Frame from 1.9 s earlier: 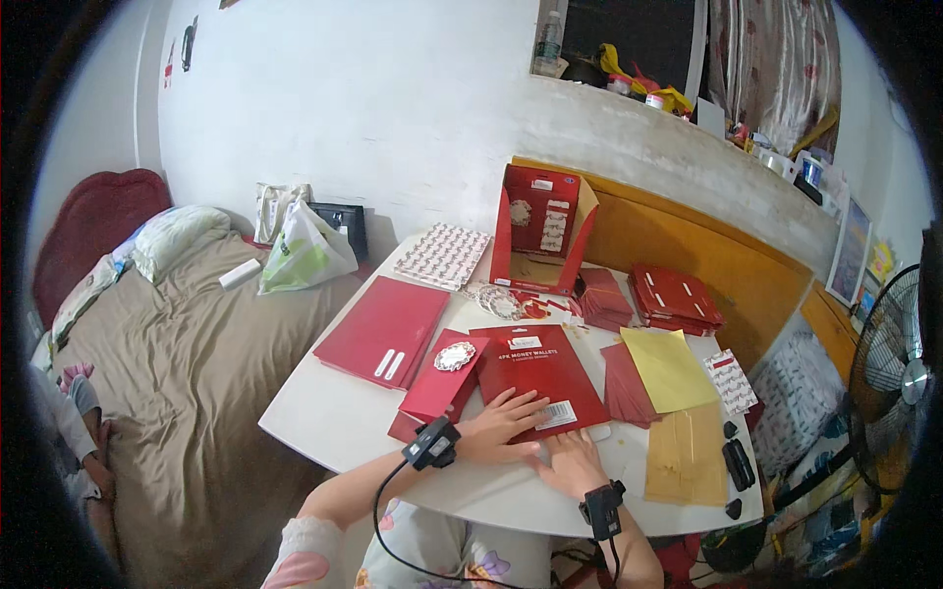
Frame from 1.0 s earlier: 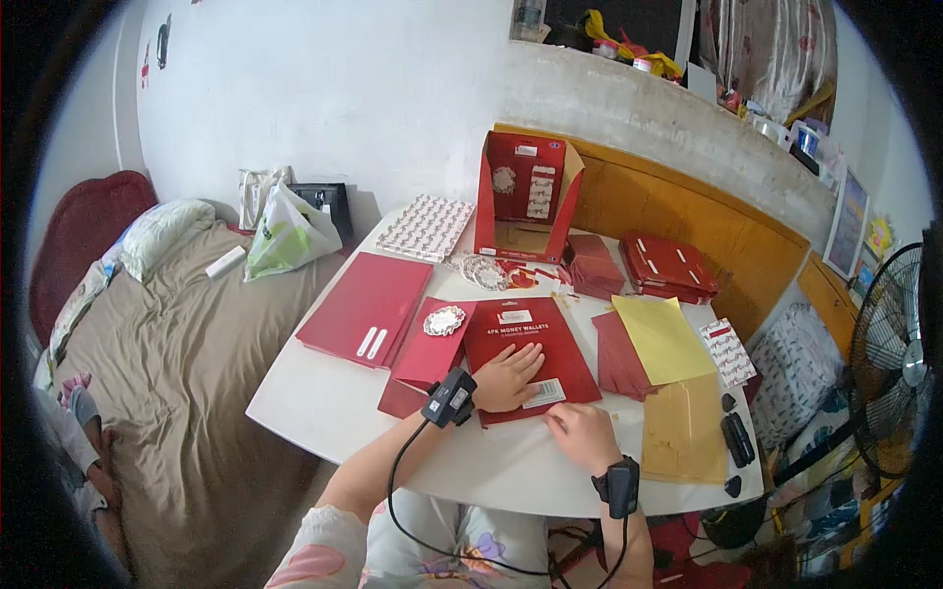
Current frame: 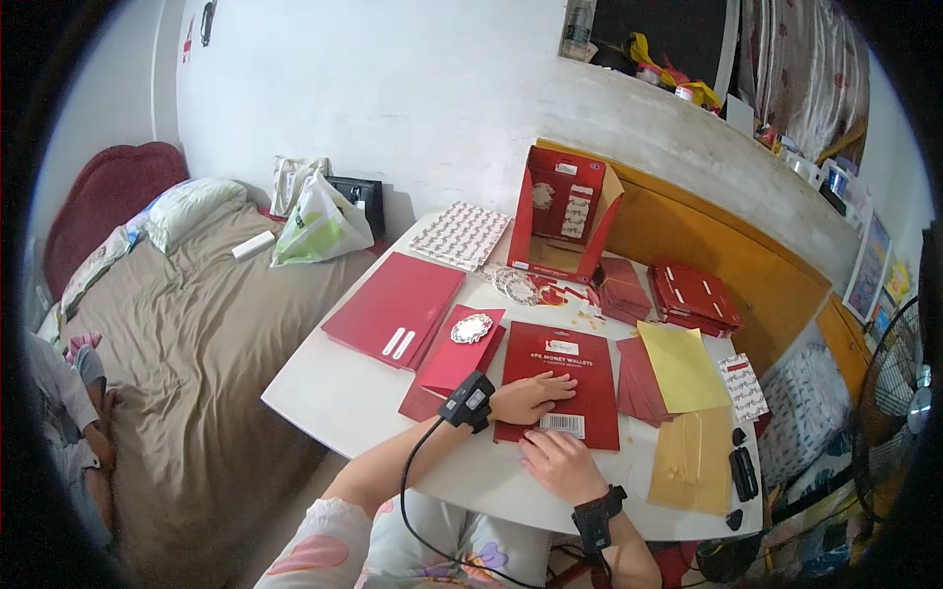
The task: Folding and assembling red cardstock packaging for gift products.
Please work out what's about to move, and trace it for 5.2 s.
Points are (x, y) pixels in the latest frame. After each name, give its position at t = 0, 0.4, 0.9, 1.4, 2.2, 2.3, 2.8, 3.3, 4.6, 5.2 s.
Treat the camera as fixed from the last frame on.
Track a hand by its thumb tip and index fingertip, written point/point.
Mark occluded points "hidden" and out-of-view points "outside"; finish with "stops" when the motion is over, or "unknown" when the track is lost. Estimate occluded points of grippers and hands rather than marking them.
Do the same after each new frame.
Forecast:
red money wallet packaging sleeve: (558, 381) (559, 382) (560, 386) (559, 388) (576, 367) (581, 359) (604, 342) (584, 347) (601, 372) (602, 373)
left hand: (548, 408)/(575, 391) (552, 408)/(571, 390) (551, 401)/(563, 392) (549, 400)/(561, 392) (526, 347)/(532, 337) (523, 348)/(523, 341) (579, 435)/(588, 371) (585, 430)/(593, 392) (572, 422)/(583, 400) (574, 426)/(581, 402)
right hand: (524, 464)/(526, 443) (532, 465)/(538, 454) (545, 464)/(546, 453) (536, 461)/(540, 445) (568, 434)/(571, 438) (576, 427)/(578, 431) (641, 405)/(634, 410) (625, 404)/(621, 406) (598, 413)/(591, 418) (600, 417)/(587, 417)

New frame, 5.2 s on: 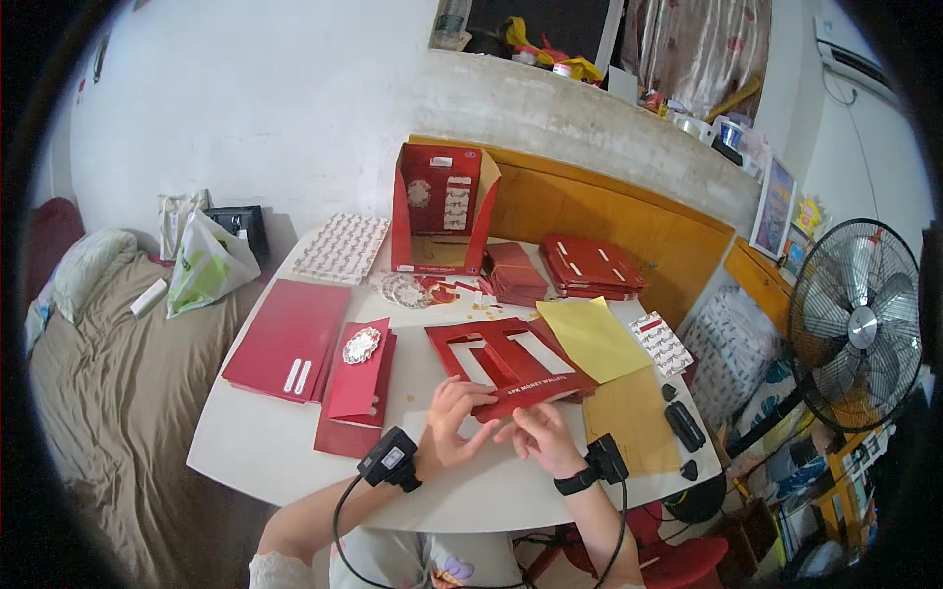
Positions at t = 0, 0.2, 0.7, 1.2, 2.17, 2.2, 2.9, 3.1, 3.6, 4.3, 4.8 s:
red money wallet packaging sleeve: (508, 364) (511, 367) (516, 367) (507, 355) (495, 365) (495, 364) (485, 365) stops
left hand: (493, 423)/(493, 398) (498, 428)/(500, 402) (493, 426)/(498, 412) (471, 394)/(476, 380) (488, 428)/(491, 411) (488, 428)/(491, 411) (469, 415)/(474, 401) (464, 423)/(469, 409) (460, 425)/(468, 413) (470, 430)/(472, 416) (463, 421)/(466, 407)
right hand: (517, 407)/(504, 410) (510, 414)/(500, 421) (506, 415)/(496, 421) (517, 408)/(504, 412) (500, 418)/(487, 422) (500, 417)/(488, 422) (505, 417)/(510, 397) (501, 427)/(501, 399) (496, 428)/(494, 407) (489, 425)/(484, 415) (502, 417)/(503, 403)

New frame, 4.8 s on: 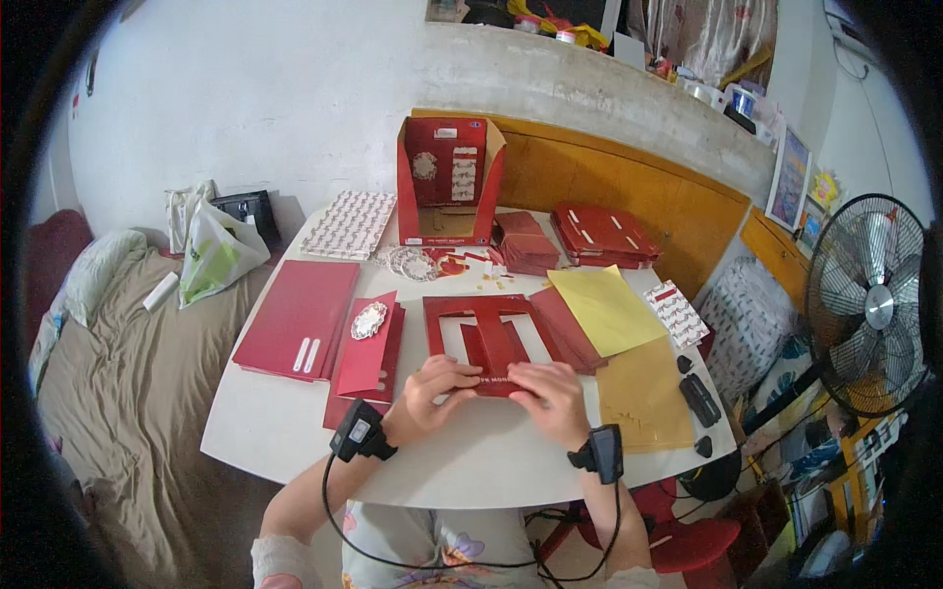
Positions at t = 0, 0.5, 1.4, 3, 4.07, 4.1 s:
red money wallet packaging sleeve: (491, 342) (490, 343) (476, 344) (464, 343) stops
right hand: (513, 391)/(513, 376) (516, 399)/(519, 374) (492, 402)/(502, 384) (503, 403)/(501, 391) stops

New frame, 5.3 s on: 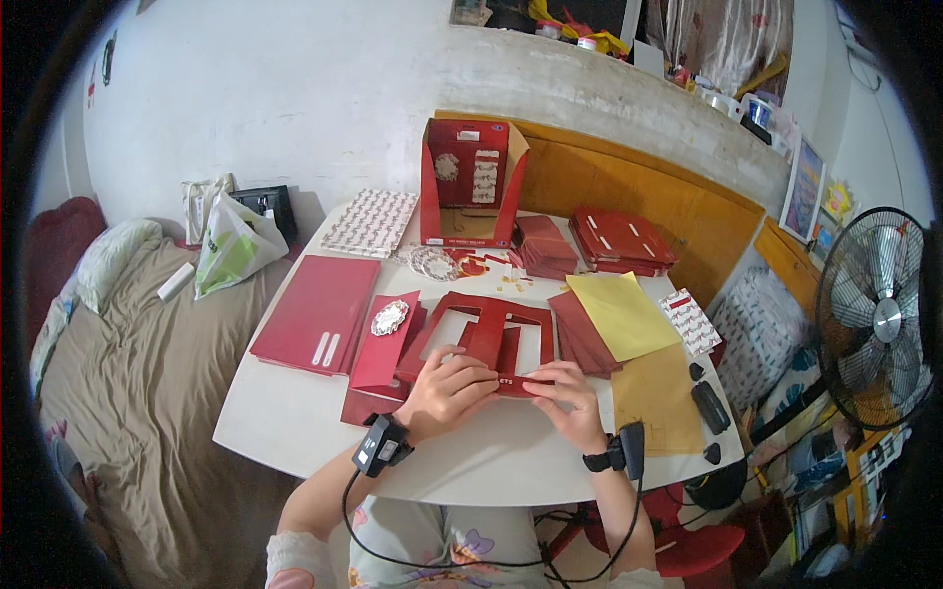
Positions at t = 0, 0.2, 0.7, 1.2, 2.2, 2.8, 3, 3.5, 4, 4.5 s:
red money wallet packaging sleeve: (482, 343) (474, 344) (476, 345) (495, 342) (503, 343) stops
left hand: (492, 396)/(494, 383) (506, 408)/(506, 397) (495, 403)/(500, 392) (486, 390)/(489, 380) (476, 381)/(474, 375) (465, 372)/(467, 361) (464, 370)/(466, 362) (468, 371)/(468, 361) (470, 376)/(472, 369) (471, 375)/(470, 370)
right hand: (529, 401)/(525, 386) (520, 409)/(511, 393) (528, 404)/(521, 389) (543, 396)/(539, 383) (551, 393)/(548, 381) (565, 380)/(561, 371) (571, 376)/(566, 369) (571, 376)/(566, 370) (561, 382)/(556, 374) (561, 380)/(557, 373)

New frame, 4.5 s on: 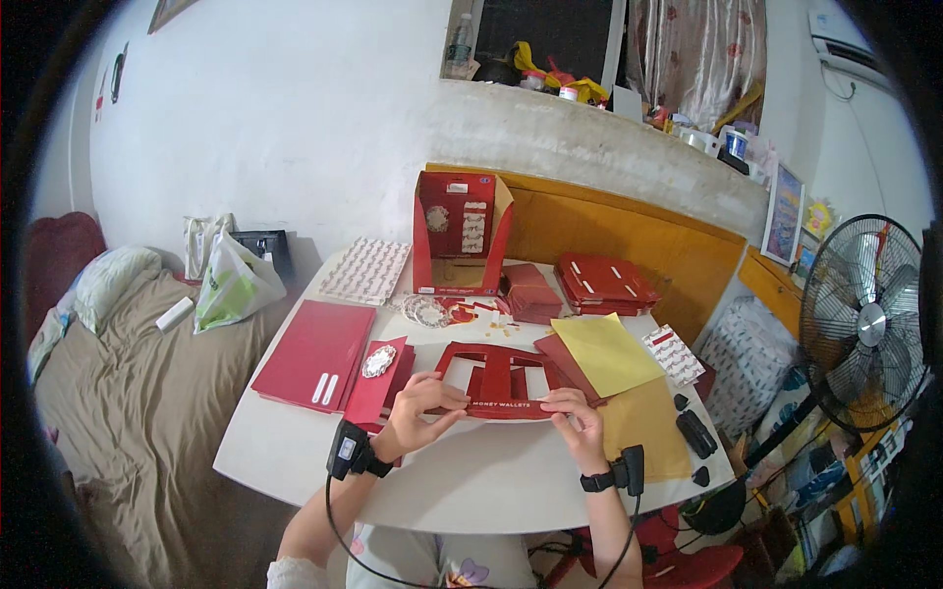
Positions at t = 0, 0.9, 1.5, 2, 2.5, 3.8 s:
left hand: (461, 412)/(460, 408) (455, 410)/(458, 401) (446, 396)/(432, 356) (453, 416)/(449, 373) (479, 442)/(472, 398) (472, 460)/(471, 436)

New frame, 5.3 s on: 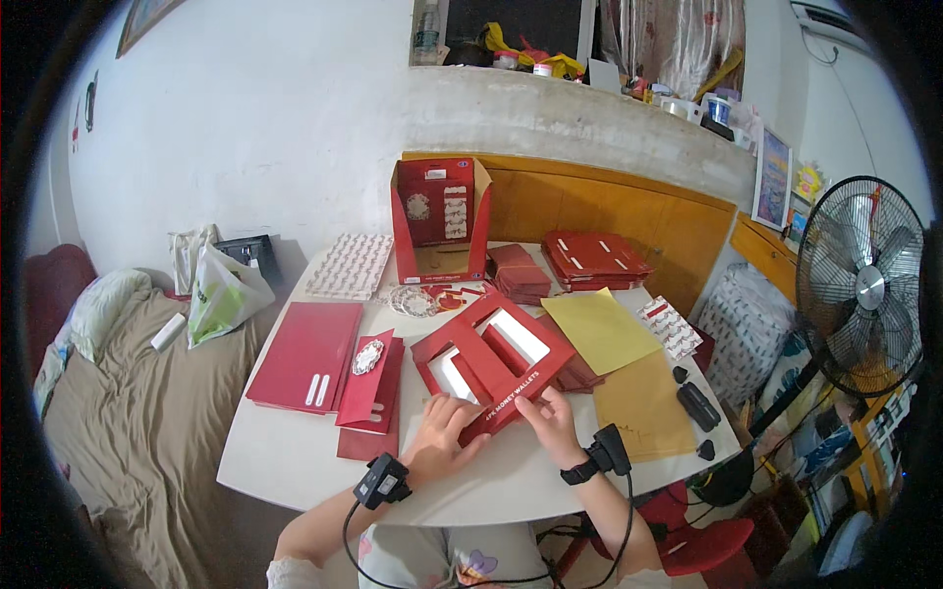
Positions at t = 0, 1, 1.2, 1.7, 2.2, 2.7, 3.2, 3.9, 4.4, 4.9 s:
red money wallet packaging sleeve: (492, 361) (485, 364) (504, 360) (515, 368) (507, 368) (503, 370) (503, 371) (498, 370) (496, 376) (487, 368)
left hand: (486, 441)/(483, 411) (496, 427)/(502, 392) (490, 424)/(491, 392) (494, 427)/(500, 400) (494, 428)/(497, 407) (493, 427)/(492, 419) (487, 429)/(485, 423) (492, 428)/(491, 420) stops
right hand: (518, 399)/(516, 390) (509, 408)/(501, 402) (522, 397)/(516, 395) (505, 414)/(497, 411) (504, 419)/(507, 428) (504, 419)/(500, 423) (516, 408)/(525, 421) (503, 420)/(499, 421) (515, 407)/(513, 415) (503, 420)/(503, 425)

